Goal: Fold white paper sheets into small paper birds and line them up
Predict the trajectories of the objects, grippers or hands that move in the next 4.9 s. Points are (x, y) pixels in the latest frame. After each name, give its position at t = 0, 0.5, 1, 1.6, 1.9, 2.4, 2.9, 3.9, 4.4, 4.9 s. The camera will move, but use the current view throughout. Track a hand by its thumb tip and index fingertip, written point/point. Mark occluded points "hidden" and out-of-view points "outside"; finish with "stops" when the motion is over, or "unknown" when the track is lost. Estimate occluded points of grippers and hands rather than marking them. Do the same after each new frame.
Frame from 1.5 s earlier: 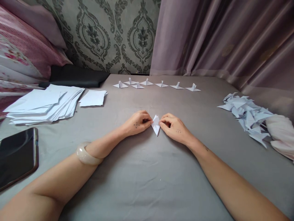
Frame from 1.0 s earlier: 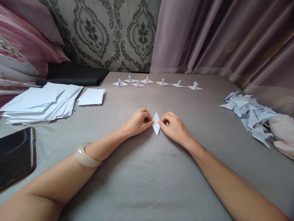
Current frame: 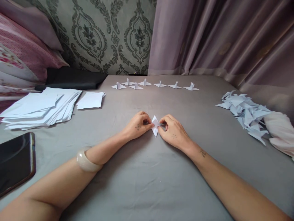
white folded paper bird: (155, 126) (158, 109) (160, 111) (158, 117) (158, 117) (158, 120) (158, 119) (157, 121) (157, 121) (153, 118)
left hand: (154, 125)/(151, 125) (154, 117)/(154, 117) (158, 120)/(153, 111) (157, 118)/(155, 113) (157, 119)/(155, 116) (159, 121)/(156, 116) (159, 121)/(157, 118) (158, 120)/(156, 118) (158, 119)/(156, 118) (157, 116)/(156, 117)
right hand: (160, 126)/(160, 125) (161, 118)/(162, 116) (164, 114)/(163, 116) (161, 118)/(159, 118) (160, 120)/(158, 119) (159, 122)/(158, 121) (158, 123)/(157, 121) (159, 120)/(157, 119) (158, 120)/(158, 120) (157, 122)/(154, 122)

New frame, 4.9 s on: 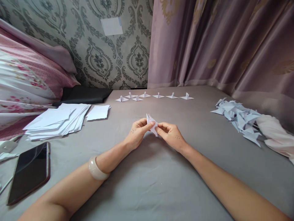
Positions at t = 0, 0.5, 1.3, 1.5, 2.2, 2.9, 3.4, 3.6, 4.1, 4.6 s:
white folded paper bird: (152, 125) (152, 124) (154, 127) (154, 128) (150, 125) (152, 120) (152, 123) (153, 128) (155, 129) (156, 130)
left hand: (154, 123)/(155, 124) (154, 122)/(154, 123) (156, 125)/(157, 128) (156, 125)/(155, 129) (154, 123)/(152, 126) (154, 123)/(155, 124) (156, 124)/(156, 126) (158, 127)/(157, 127) (160, 130)/(160, 131) (162, 132)/(161, 132)
right hand: (155, 128)/(153, 129) (156, 126)/(158, 127) (157, 126)/(159, 129) (156, 126)/(159, 130) (150, 132)/(152, 138) (152, 128)/(153, 134) (151, 132)/(154, 137) (156, 125)/(159, 125) (156, 126)/(157, 126) (157, 125)/(159, 129)

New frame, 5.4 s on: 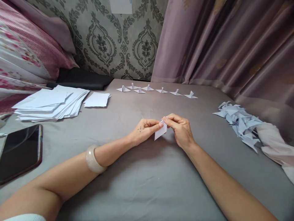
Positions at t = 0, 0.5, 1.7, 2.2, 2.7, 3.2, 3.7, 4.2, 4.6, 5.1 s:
white folded paper bird: (161, 130) (156, 123) (155, 126) stops
left hand: (164, 124)/(166, 130) (159, 119)/(160, 124) (151, 125)/(152, 126) (152, 123)/(151, 125) (152, 124)/(148, 127) (152, 124)/(147, 127) (146, 123)/(152, 125) (149, 128)/(153, 128) (153, 122)/(153, 124) (153, 123)/(152, 123)
right hand: (164, 118)/(164, 124) (160, 118)/(158, 122) (159, 127)/(157, 127) (159, 123)/(158, 126) (158, 123)/(159, 127) (161, 127)/(153, 126) (161, 128)/(153, 127) (163, 129)/(157, 129) (163, 128)/(158, 128) (158, 126)/(159, 128)

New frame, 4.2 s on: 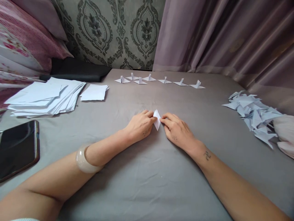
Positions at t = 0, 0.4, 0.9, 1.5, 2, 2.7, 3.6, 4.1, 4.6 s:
white folded paper bird: (157, 120) (157, 121) (157, 121) (160, 121) (160, 109) (160, 113) (157, 118) stops
left hand: (151, 122)/(156, 122) (156, 116)/(155, 118) (156, 117)/(154, 117) (163, 116)/(157, 110) (163, 115)/(159, 112) (159, 112)/(161, 114) (156, 121)/(154, 124) (155, 120)/(152, 124) (155, 121)/(150, 124)
right hand: (167, 124)/(159, 123) (166, 122)/(161, 122) (161, 120)/(162, 122) (162, 116)/(164, 109) (169, 110)/(170, 111) (163, 116)/(163, 108) (162, 122)/(161, 125) stops

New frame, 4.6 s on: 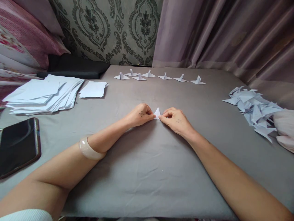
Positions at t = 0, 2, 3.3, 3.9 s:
white folded paper bird: (157, 114) (157, 114) (158, 115) (159, 121)
right hand: (160, 117)/(161, 122) (167, 121)/(158, 123) (169, 118)/(162, 117) (161, 123)/(164, 118)

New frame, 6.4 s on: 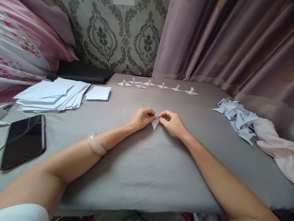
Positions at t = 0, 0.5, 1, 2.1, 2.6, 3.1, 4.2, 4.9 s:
white folded paper bird: (155, 122) (155, 121) (155, 121) (156, 122) (156, 122) (156, 122) (155, 122) (153, 114)
left hand: (157, 118)/(156, 118) (155, 118)/(157, 119) (155, 118)/(155, 120) (157, 118)/(158, 119) (157, 118)/(158, 119) (158, 118)/(158, 119) (158, 117)/(157, 118) (152, 116)/(149, 118)
right hand: (161, 119)/(159, 118) (157, 112)/(158, 120) (157, 113)/(158, 120) (158, 117)/(161, 120) (159, 118)/(162, 118) (159, 117)/(162, 119) (160, 118)/(158, 119) (166, 115)/(162, 111)

